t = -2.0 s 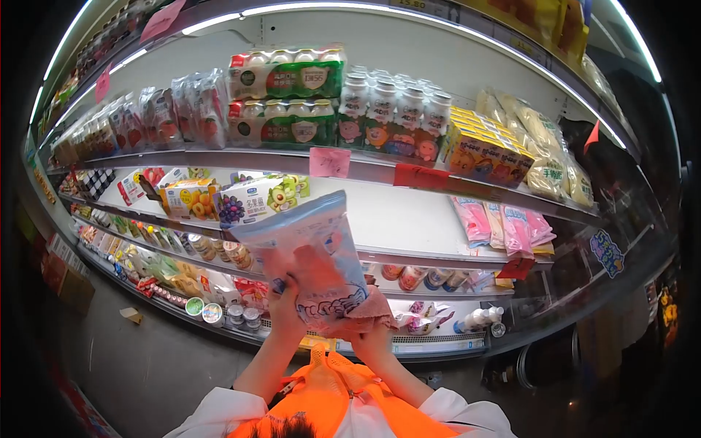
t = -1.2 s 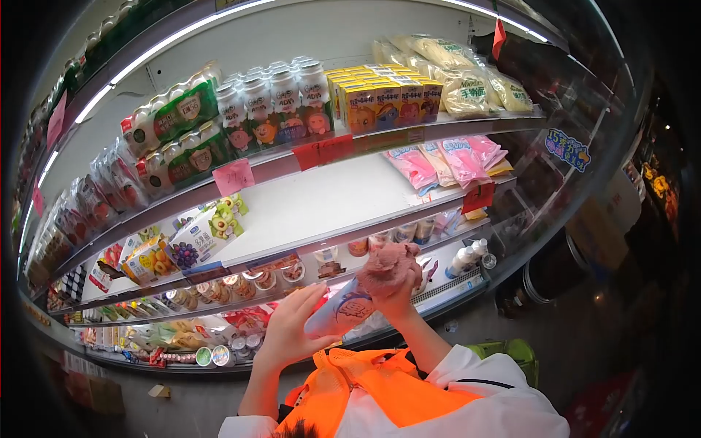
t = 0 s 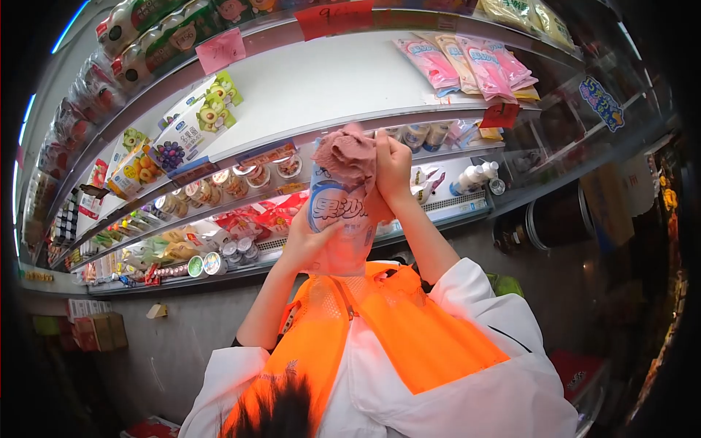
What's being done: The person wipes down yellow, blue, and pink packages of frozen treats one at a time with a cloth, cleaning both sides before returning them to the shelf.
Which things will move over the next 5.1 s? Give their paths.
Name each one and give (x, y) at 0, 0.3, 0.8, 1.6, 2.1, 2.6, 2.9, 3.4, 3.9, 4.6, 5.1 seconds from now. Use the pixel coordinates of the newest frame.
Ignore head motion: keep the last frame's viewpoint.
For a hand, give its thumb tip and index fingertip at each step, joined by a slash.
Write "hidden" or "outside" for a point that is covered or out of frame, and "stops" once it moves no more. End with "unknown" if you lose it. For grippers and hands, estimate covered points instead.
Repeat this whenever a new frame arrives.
pink cleaning cloth: (348, 158) (403, 156) (427, 207) (424, 217) (501, 183) (570, 198) (562, 188) (524, 164) (445, 155) (470, 173) (484, 176)
blue frozen treat package: (341, 217) (324, 213) (305, 250) (312, 239) (312, 239) (312, 239) (312, 239) (312, 239) (312, 239) hidden hidden
pink frozen treat package: (430, 64) (430, 64) (430, 64) (430, 64) (430, 64) (436, 67) (437, 73) (430, 109) (413, 203) (422, 200) (419, 203)
left hand: (342, 226)/(333, 197) (317, 223)/(307, 204) (290, 247)/(302, 246) (301, 246)/(301, 248) (422, 126)/(426, 130) (432, 67)/(427, 71) (430, 72)/(427, 74) (431, 119)/(425, 117) (398, 229)/(408, 192) (387, 228)/(399, 198) (388, 235)/(396, 206)
right hand: (374, 139)/(370, 148) (393, 142)/(388, 127) (430, 197)/(421, 192) (409, 220)/(410, 216) (483, 182)/(489, 175) (567, 202)/(569, 191) (557, 190)/(559, 181) (511, 166)/(515, 158) (420, 155)/(425, 150) (453, 158)/(450, 168) (475, 164)/(493, 160)

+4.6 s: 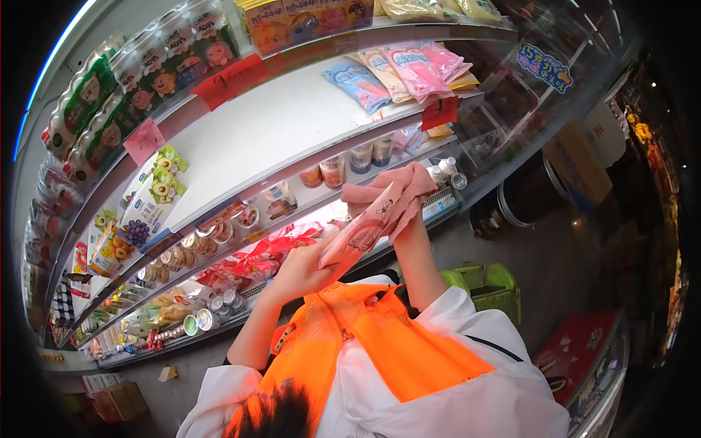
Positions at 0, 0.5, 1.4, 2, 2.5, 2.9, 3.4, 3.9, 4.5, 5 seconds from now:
pink cleaning cloth: (403, 193) (420, 191) (409, 210) (359, 209) (357, 232) (404, 195) (435, 204) (383, 190) (395, 216) (376, 215)
pink frozen treat package: (359, 233) (354, 239) (347, 244) (294, 213) (303, 212) (351, 237) (335, 241) (347, 254) (274, 206) (294, 218)
left hand: (331, 268)/(337, 237) (331, 276)/(333, 247) (323, 289)/(320, 259) (299, 256)/(285, 239) (297, 256)/(286, 235) (332, 282)/(328, 254) (313, 280)/(312, 251) (320, 281)/(328, 256) (283, 247)/(278, 223) (215, 262)/(248, 217)
right hand: (381, 184)/(382, 193) (406, 181)/(425, 172) (389, 191)/(392, 172) (330, 218)/(334, 194) (322, 234)/(326, 217) (411, 167)/(383, 167) (398, 196)/(396, 190) (376, 183)/(373, 184) (356, 226)/(358, 211) (356, 211)/(357, 204)

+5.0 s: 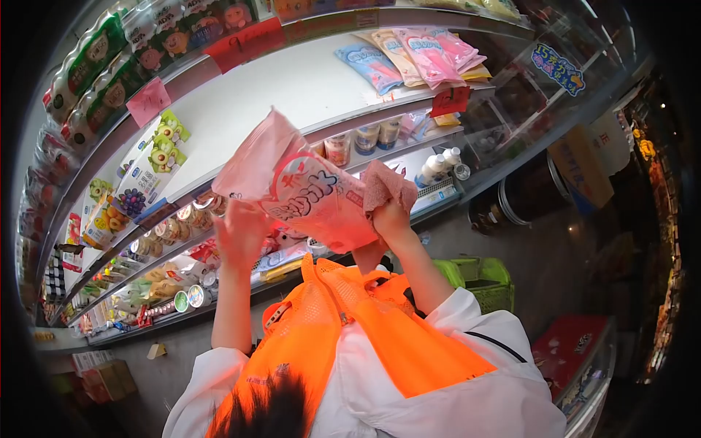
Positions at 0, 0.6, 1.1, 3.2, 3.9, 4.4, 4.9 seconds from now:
pink cleaning cloth: (387, 192) (387, 202) (439, 168) (378, 163) (310, 233) (354, 180) (457, 219)
pink frozen treat package: (301, 188) (339, 214) (335, 215) (301, 210) (236, 185) (330, 220) (275, 246)
left hand: (214, 230)/(252, 185) (327, 234)/(338, 182) (318, 231)/(304, 213) (290, 228)/(286, 215) (232, 211)/(226, 195) (325, 253)/(310, 233) (275, 258)/(266, 251)
right hand: (366, 186)/(368, 179) (362, 203)/(363, 191) (446, 143)/(438, 138) (338, 168)/(343, 145) (300, 241)/(297, 222) (338, 179)/(339, 175) (439, 219)/(444, 205)

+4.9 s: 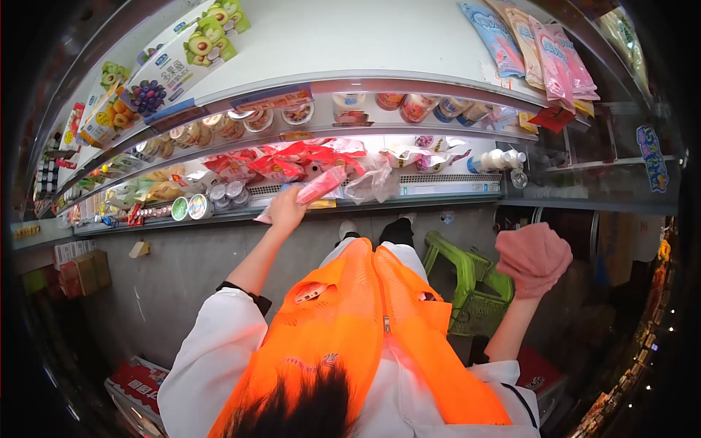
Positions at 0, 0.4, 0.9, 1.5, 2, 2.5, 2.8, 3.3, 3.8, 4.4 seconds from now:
pink cleaning cloth: (533, 257) (482, 270) (504, 259) (593, 236) (622, 248) (599, 199) (572, 205) (483, 230) (442, 223) (379, 295)
pink frozen treat package: (553, 60) (553, 60) (553, 60) (553, 60) (566, 79) (563, 164) (552, 197) (451, 281) (423, 301) (371, 311)
left hand: (310, 203)/(303, 191) (309, 190)/(313, 180) (319, 216)/(319, 198) (557, 126)/(558, 115) (574, 82)/(568, 78) (568, 198)/(552, 162) (553, 234)/(546, 189) (437, 304)/(442, 273) (390, 327)/(389, 312) (359, 332)/(360, 316)
right hand: (517, 248)/(527, 236) (471, 270)/(480, 265) (491, 270)/(502, 267) (583, 244)/(586, 240) (616, 264)/(618, 251) (595, 212)/(587, 196) (555, 211)/(551, 192) (468, 251)/(486, 230) (458, 217)/(464, 216) (379, 297)/(383, 278)

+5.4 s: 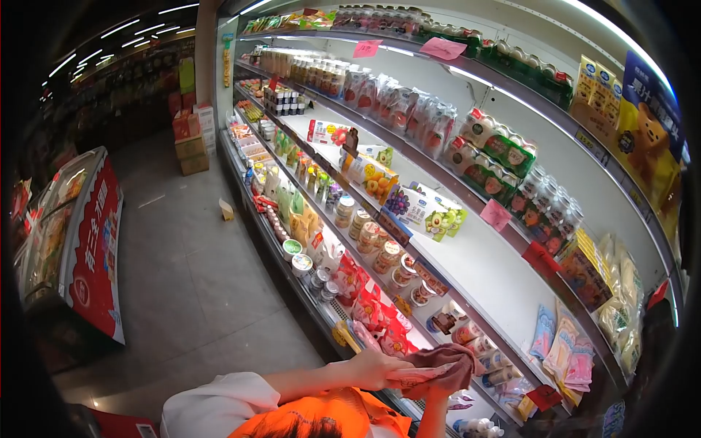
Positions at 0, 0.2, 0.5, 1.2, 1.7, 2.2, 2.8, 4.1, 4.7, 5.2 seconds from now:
pink cleaning cloth: (444, 367) (455, 362) (497, 373) (476, 379) (477, 378) (481, 392) (463, 370) (453, 387) (520, 386) (463, 378)
pink frozen treat package: (414, 374) (428, 376) (415, 361) (426, 388) (433, 382) (441, 376) (468, 342) (496, 345) (458, 381) (436, 385)
left hand: (399, 384)/(421, 370) (405, 384)/(428, 371) (400, 372)/(409, 348) (402, 385)/(418, 372) (411, 385)/(424, 369) (410, 382)/(421, 366) (440, 353)/(445, 336) (451, 355)/(454, 337) (401, 375)/(425, 331) (416, 393)/(432, 372)
right hand: (449, 358)/(457, 353) (466, 352)/(467, 351) (520, 357)/(511, 351) (497, 362)/(486, 351) (474, 370)/(474, 358) (491, 373)/(492, 362) (461, 359)/(492, 346) (461, 373)/(470, 365) (515, 365)/(533, 367) (465, 360)/(470, 365)

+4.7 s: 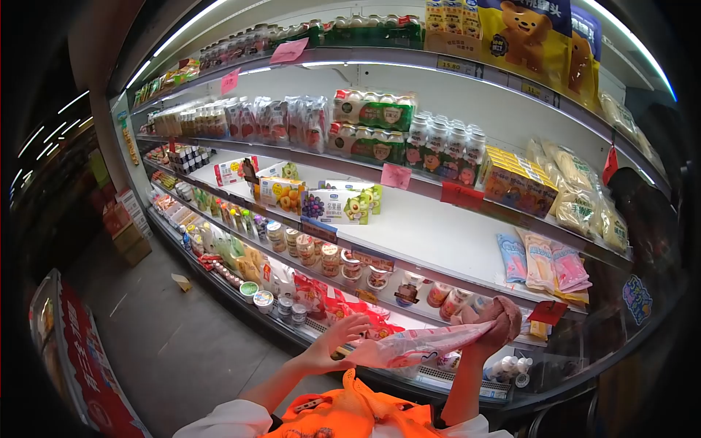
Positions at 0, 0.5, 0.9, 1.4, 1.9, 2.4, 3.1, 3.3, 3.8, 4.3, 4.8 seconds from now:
pink cleaning cloth: (493, 322) (431, 339) (505, 326) (440, 350) (480, 342) (452, 351) (424, 352) (442, 343) (489, 339) (446, 312) (418, 342)
pink frozen treat package: (416, 345) (395, 357) (385, 346) (411, 358) (372, 335) (400, 355) (394, 302) (412, 312) (435, 347) (404, 301) (370, 298)
left hand: (353, 361)/(359, 312) (393, 371)/(399, 345) (379, 358)/(378, 334) (396, 375)/(405, 355) (365, 345)/(364, 326) (390, 375)/(397, 359) (375, 322)/(377, 299) (401, 348)/(405, 324) (422, 363)/(427, 357) (403, 333)/(402, 322) (347, 308)/(343, 295)
right hand: (477, 305)/(496, 299) (422, 322)/(430, 324) (511, 320)/(502, 314) (432, 341)/(426, 338) (485, 342)/(475, 329) (453, 337)/(448, 338) (405, 353)/(416, 339) (416, 348)/(423, 333) (505, 319)/(496, 321) (427, 322)/(445, 312) (438, 317)/(420, 324)

